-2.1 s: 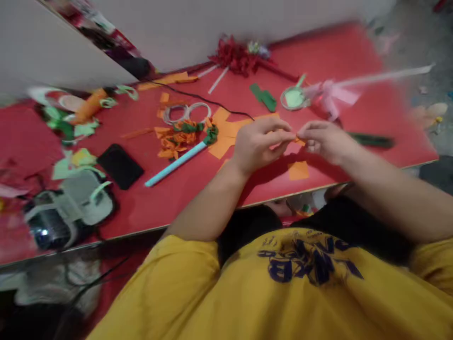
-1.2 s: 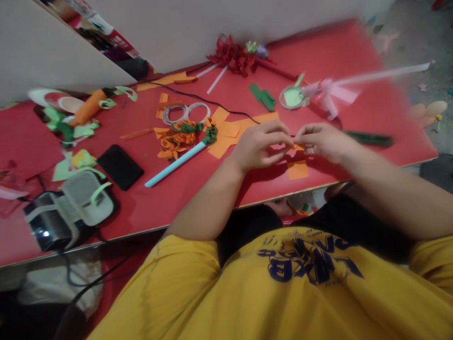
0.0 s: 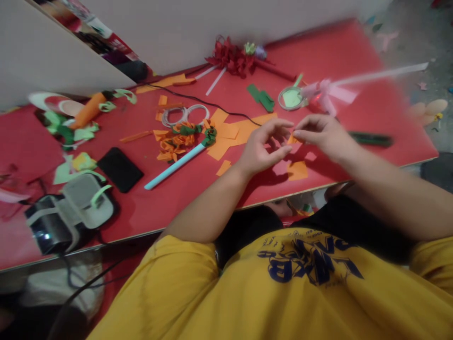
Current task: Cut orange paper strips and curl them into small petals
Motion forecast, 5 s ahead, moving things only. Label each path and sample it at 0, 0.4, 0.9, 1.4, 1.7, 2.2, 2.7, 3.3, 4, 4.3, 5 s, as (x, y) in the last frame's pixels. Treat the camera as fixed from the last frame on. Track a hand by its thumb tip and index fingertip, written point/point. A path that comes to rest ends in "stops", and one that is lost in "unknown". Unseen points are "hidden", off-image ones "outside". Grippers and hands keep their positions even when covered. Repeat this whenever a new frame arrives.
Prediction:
small orange paper piece: (292, 139) (293, 137) (290, 129) (287, 138) (287, 146) (289, 141) (290, 136) (292, 130) (290, 131) (291, 132) (294, 133)
left hand: (293, 149)/(292, 128) (293, 144)/(291, 126) (287, 135)/(281, 134) (286, 141)/(285, 139) (284, 144)/(286, 144) (289, 140)/(289, 136) (296, 138)/(292, 134) (287, 123)/(283, 126) (287, 125)/(284, 128) (289, 126)/(285, 129) (292, 131)/(285, 135)
right hand: (285, 135)/(295, 133) (284, 144)/(291, 133) (283, 138)/(295, 129) (285, 143)/(291, 144) (291, 148)/(286, 153) (290, 141)/(292, 142) (290, 139)/(297, 139) (284, 138)/(293, 127) (291, 136)/(290, 132) (291, 139)/(292, 134) (297, 134)/(299, 136)

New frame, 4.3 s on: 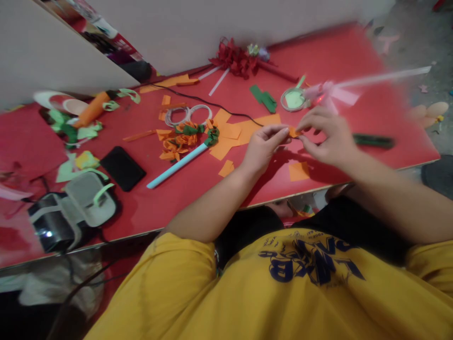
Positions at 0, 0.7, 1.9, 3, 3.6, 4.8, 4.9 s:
left hand: (291, 127)/(287, 130) (295, 132)/(287, 136) (295, 128)/(287, 133) (298, 135)/(291, 140) (293, 127)/(286, 135) (291, 128)/(281, 127) (291, 129)/(282, 127)
right hand: (293, 139)/(295, 135) (299, 135)/(301, 137) (296, 133)/(299, 131) (297, 137)/(294, 135) (302, 134)/(297, 132) stops

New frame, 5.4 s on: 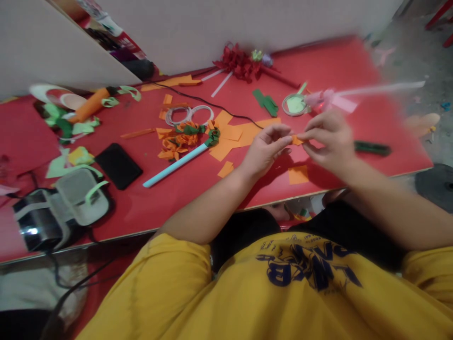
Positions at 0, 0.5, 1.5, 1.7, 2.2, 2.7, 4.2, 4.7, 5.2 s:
left hand: (296, 138)/(285, 132) (292, 140)/(287, 131) (290, 132)/(282, 129) (290, 132)/(282, 130) (289, 131)/(278, 132) (291, 135)/(282, 133) (293, 135)/(286, 133) (291, 129)/(285, 130) (295, 132)/(287, 128)
right hand: (302, 139)/(297, 140) (298, 140)/(295, 139) (297, 140)/(292, 142) (298, 139)/(291, 140) (295, 141)/(293, 144) (296, 142)/(290, 142) (290, 145)/(295, 145) (296, 140)/(293, 144) (299, 138)/(293, 144)

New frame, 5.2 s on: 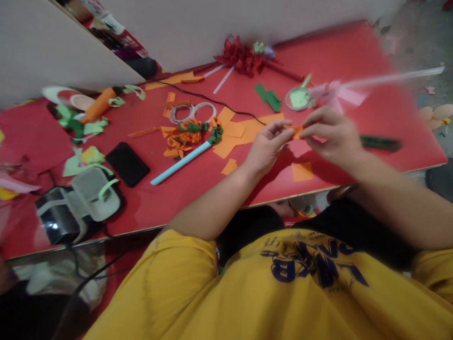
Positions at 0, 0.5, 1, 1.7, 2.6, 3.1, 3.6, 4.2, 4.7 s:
left hand: (298, 128)/(291, 124) (300, 129)/(291, 130) (302, 131)/(292, 133) (302, 133)/(296, 138) (309, 147)/(299, 143) (300, 134)/(293, 134) (295, 131)/(291, 134) (296, 130)/(293, 136) (300, 131)/(292, 136)
right hand: (303, 134)/(297, 140) (300, 137)/(296, 139) (295, 138)/(299, 139) (288, 136)/(303, 137) (291, 142)/(307, 141) (292, 140)/(302, 134) (300, 138)/(297, 138) (297, 135)/(299, 136) (294, 135)/(299, 138)

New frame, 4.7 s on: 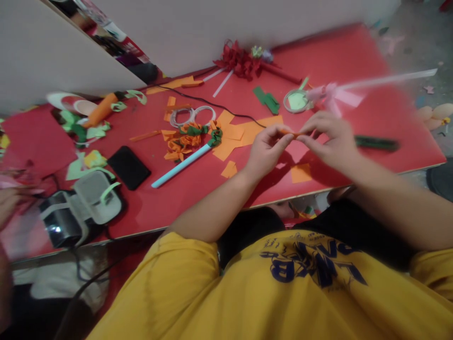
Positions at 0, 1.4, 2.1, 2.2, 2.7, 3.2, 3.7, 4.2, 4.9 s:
left hand: (297, 132)/(291, 137) (301, 134)/(297, 142) (302, 138)/(298, 141) (302, 140)/(299, 142) (301, 139)/(298, 144) (300, 137)/(297, 142) (302, 137)/(298, 141) (303, 140)/(299, 143) (296, 137)/(291, 141)

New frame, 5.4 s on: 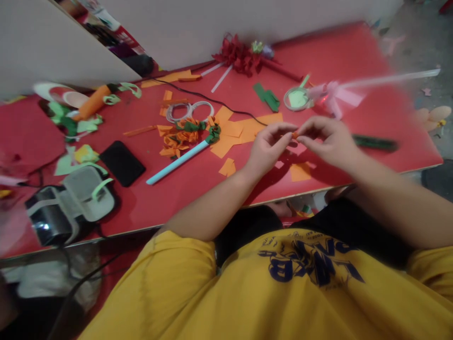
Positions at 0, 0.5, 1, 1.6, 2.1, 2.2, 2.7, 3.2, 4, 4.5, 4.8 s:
right hand: (291, 141)/(297, 139) (296, 125)/(305, 129) (291, 136)/(302, 131) (290, 138)/(299, 133) (289, 138)/(302, 131) (289, 139)/(302, 133) (290, 141)/(300, 133) (291, 139)/(301, 131) (295, 141)/(295, 141) (296, 142)/(293, 142) (297, 139)/(293, 139)

